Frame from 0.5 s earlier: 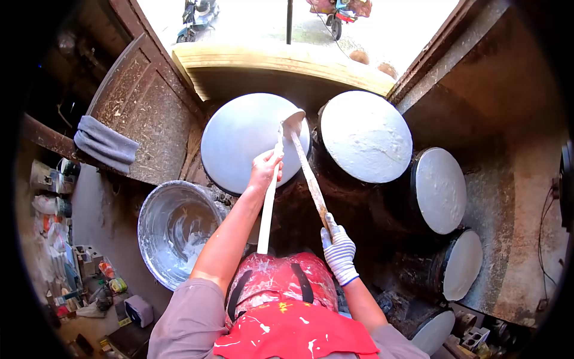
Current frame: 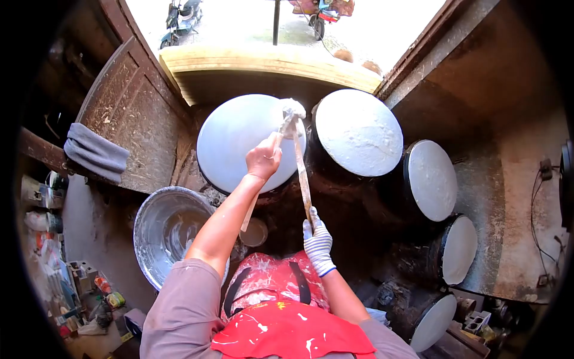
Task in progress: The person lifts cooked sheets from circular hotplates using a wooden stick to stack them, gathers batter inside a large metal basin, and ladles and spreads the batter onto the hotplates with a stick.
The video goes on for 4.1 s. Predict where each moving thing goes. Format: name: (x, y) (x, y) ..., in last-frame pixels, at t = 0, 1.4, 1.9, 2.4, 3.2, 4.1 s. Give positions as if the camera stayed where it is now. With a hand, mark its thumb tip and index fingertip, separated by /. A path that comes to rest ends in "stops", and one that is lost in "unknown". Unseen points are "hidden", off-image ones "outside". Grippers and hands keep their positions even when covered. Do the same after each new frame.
long white-handled ladle: (267, 164) (218, 173) (227, 176) (230, 175) (223, 183) (217, 206)
flat wooden spreading stick: (303, 178) (294, 140) (269, 134) (260, 128) (278, 112) (258, 110)
left hand: (280, 151)/(275, 134) (222, 151)/(217, 139) (228, 155)/(223, 146) (230, 156)/(225, 149) (216, 162)/(217, 160) (206, 191)/(212, 191)
right hand: (306, 222)/(314, 207) (285, 169)/(293, 162) (274, 168)/(277, 160) (271, 162)/(272, 155) (294, 140)/(294, 134) (290, 126)/(287, 123)

